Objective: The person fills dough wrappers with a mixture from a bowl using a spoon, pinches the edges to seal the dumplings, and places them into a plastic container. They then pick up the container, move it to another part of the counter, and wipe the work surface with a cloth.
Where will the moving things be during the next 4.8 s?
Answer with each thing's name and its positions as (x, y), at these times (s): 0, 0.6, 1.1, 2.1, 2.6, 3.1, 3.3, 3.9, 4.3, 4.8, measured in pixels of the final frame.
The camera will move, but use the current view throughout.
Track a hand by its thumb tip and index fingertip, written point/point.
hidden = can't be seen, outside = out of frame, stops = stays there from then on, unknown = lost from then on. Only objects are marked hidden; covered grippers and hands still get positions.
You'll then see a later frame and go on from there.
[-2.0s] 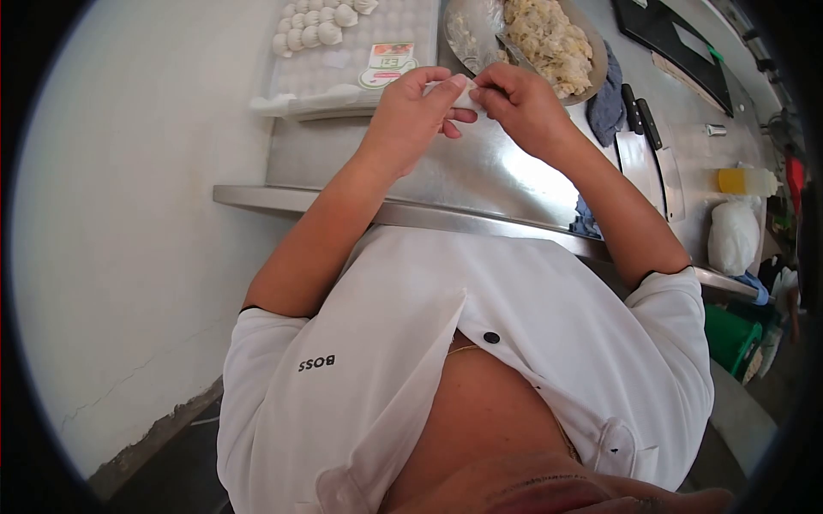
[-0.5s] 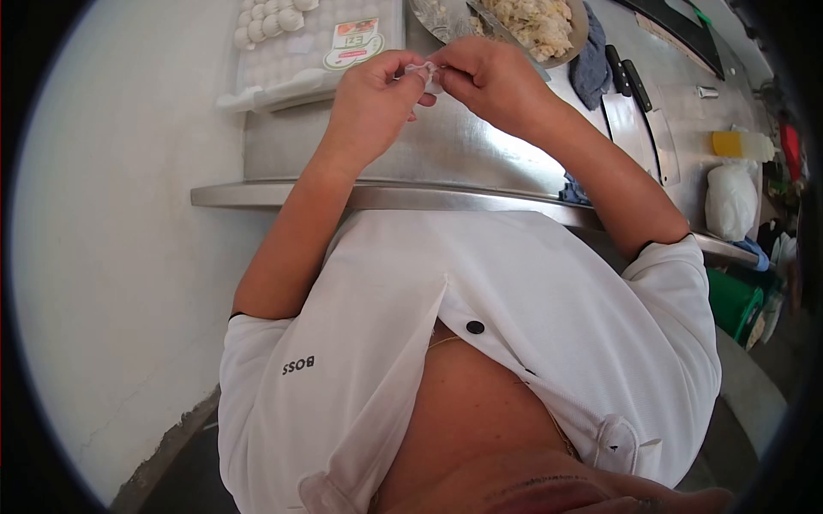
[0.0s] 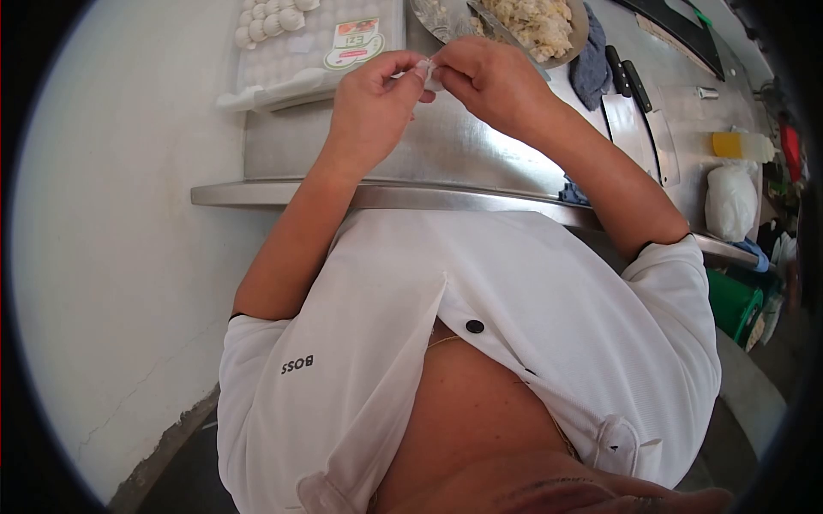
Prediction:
white dumpling: (430, 76) (415, 83) (405, 75) (312, 69) outside outside outside outside stops
white dumpling (dough wrapper): hidden hidden hidden hidden hidden hidden hidden hidden (304, 80) (274, 68)
flat metal spoon: (503, 32) (503, 32) (503, 32) (503, 32) hidden hidden hidden hidden (470, 23) (483, 16)
left hand: (424, 69)/(425, 62) (392, 59)/(425, 64) (388, 59)/(403, 51) (290, 50)/(323, 48) (247, 49)/(254, 51) outside outside (306, 10)/(291, 3) (312, 89)/(307, 72) (282, 49)/(287, 56)
right hand: (443, 68)/(441, 59) (437, 77)/(429, 75) (437, 56)/(436, 65) (328, 79)/(324, 52) outside outside outside outside (512, 56)/(532, 43) (540, 42)/(537, 34)

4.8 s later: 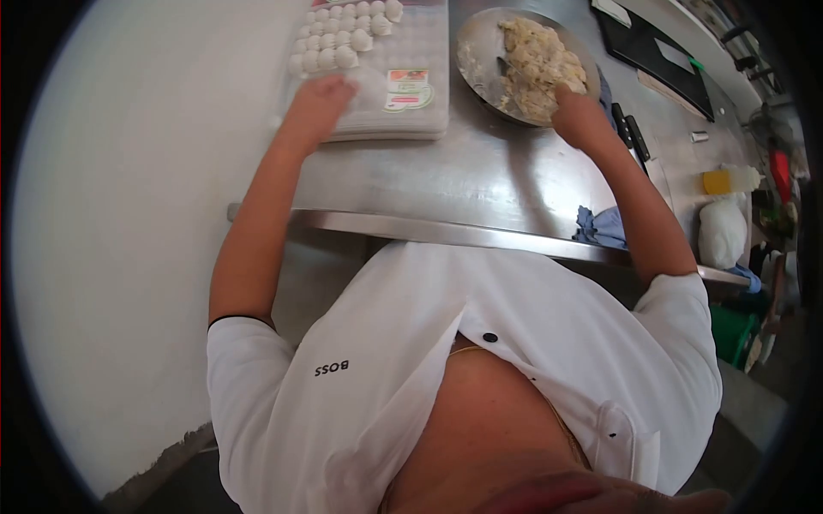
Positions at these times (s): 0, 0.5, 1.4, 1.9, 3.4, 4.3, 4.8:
white dumpling (dough wrapper): (337, 100) (426, 123) (491, 138) (492, 130) (477, 106) (480, 127) (483, 138)
flat metal spoon: (525, 81) (524, 80) (545, 99) (545, 99) (525, 115) (530, 96) (530, 96)
left hand: (348, 83)/(350, 92) (419, 103)/(423, 106) (490, 94)/(496, 111) (482, 86)/(487, 104) (442, 63)/(476, 70) (484, 108)/(488, 115) (482, 121)/(485, 125)
right hand: (565, 104)/(562, 96) (552, 102)/(549, 102) (573, 115)/(565, 107) (561, 109)/(549, 96) (525, 130)/(532, 115) (499, 128)/(499, 126) (495, 135)/(498, 131)

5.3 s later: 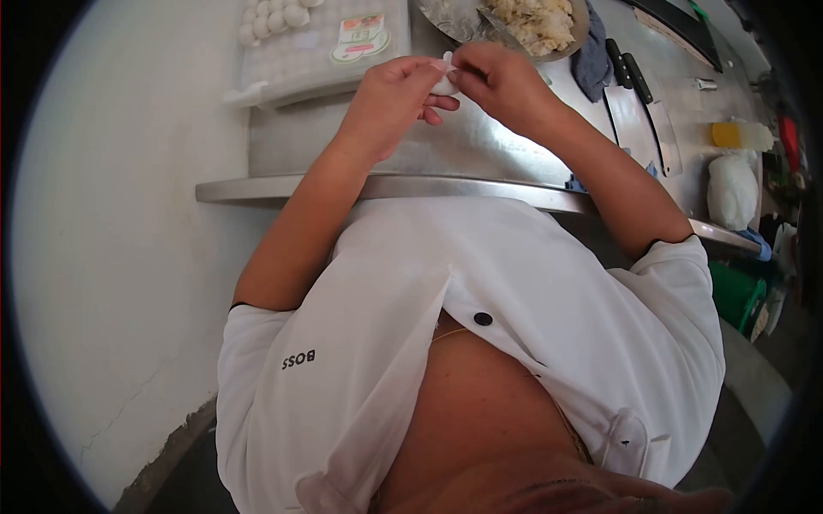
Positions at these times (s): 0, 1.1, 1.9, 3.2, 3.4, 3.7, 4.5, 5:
white dumpling (dough wrapper): (445, 77) (439, 86) (447, 87) (435, 68) (407, 60) (333, 21) outside hidden
left hand: (437, 59)/(445, 63) (445, 79)/(441, 73) (441, 74)/(442, 71) (412, 52)/(428, 54) (390, 43)/(408, 47) (306, 17)/(330, 18) (254, 105)/(244, 89) (239, 92)/(239, 87)
right hand: (453, 75)/(459, 67) (456, 79)/(455, 76) (458, 74)/(461, 73) (455, 54)/(450, 65) (421, 51)/(423, 53) (345, 24)/(345, 2) outside (523, 55)/(544, 44)

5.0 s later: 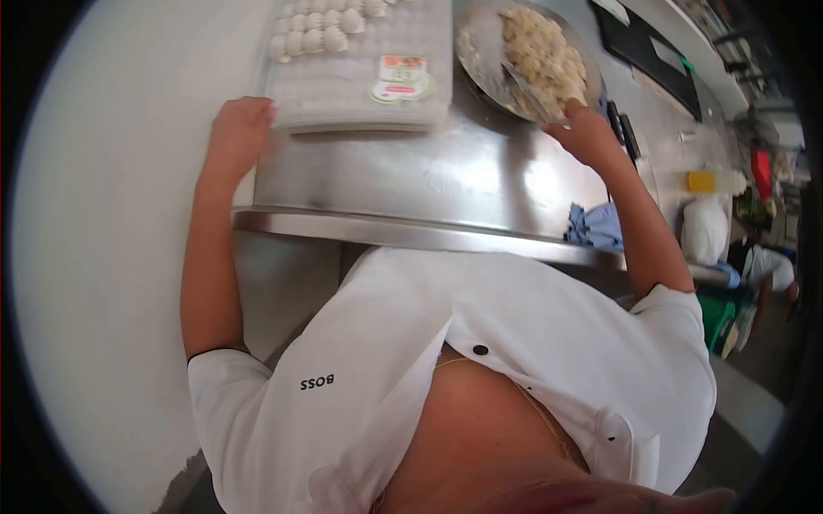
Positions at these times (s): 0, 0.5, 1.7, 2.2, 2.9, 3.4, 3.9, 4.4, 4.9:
white dumpling (dough wrapper): (269, 118) (379, 75) (490, 133) (489, 129) (507, 122) (489, 114) (505, 102) (501, 102) (511, 110)
flat metal spoon: (534, 98) (518, 62) (551, 111) (560, 112) (548, 141) (543, 128) (556, 120) (561, 93) (561, 93)
left hand: (271, 112)/(269, 106) (342, 41)/(374, 29) (496, 97)/(492, 106) (489, 90)/(488, 100) (504, 86)/(506, 88) (480, 73)/(483, 78) (492, 59)/(516, 71) (478, 59)/(510, 68) (516, 92)/(523, 99)
right hand: (548, 120)/(565, 110) (548, 88)/(544, 85) (589, 130)/(581, 122) (600, 131)/(589, 122) (587, 175)/(575, 159) (579, 157)/(567, 142) (579, 136)/(577, 126) (526, 135)/(534, 123) (534, 118)/(525, 121)

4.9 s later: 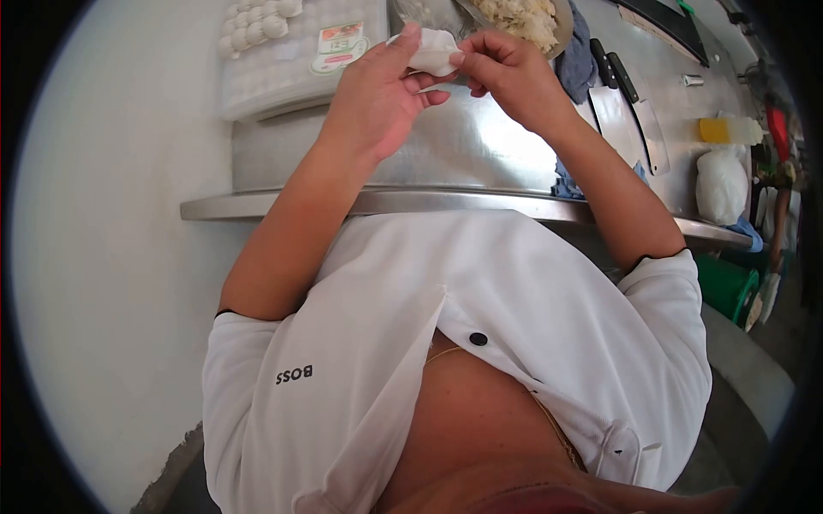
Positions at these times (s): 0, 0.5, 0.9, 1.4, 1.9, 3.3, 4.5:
white dumpling (dough wrapper): (433, 51) (429, 61) (430, 81) (434, 90) (438, 88) (439, 104) (418, 103)
left hand: (414, 29)/(437, 35) (437, 56)/(442, 53) (441, 77)/(443, 75) (438, 78)/(437, 74) (437, 74)/(439, 70) (413, 82)/(447, 87) (394, 78)/(418, 84)
right hand: (458, 54)/(456, 61) (458, 61)/(455, 65) (453, 78)/(451, 75) (453, 81)/(449, 79) (457, 81)/(452, 76) (460, 83)/(444, 87) (436, 75)/(429, 86)

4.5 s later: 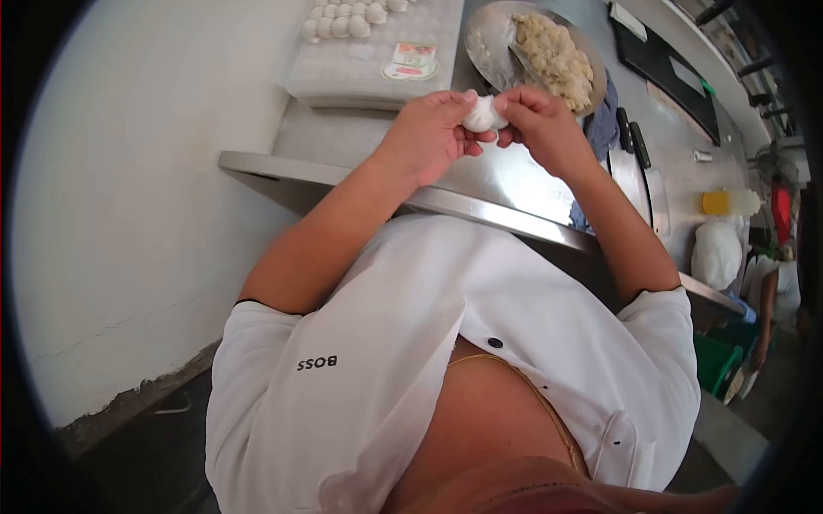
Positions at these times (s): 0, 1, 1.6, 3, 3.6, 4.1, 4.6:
white dumpling (dough wrapper): (484, 114) (403, 2) outside stops
left hand: (469, 91)/(484, 102) (395, 38)/(395, 38) (412, 42)/(425, 51) (472, 151)/(464, 133) (472, 162)/(463, 144) (464, 141)/(448, 130) (451, 142)/(422, 142)
right hand: (501, 98)/(492, 106) outside (405, 58)/(394, 34) (517, 209)/(539, 218) (517, 207)/(538, 218) (520, 228)/(541, 226) (518, 234)/(543, 223)

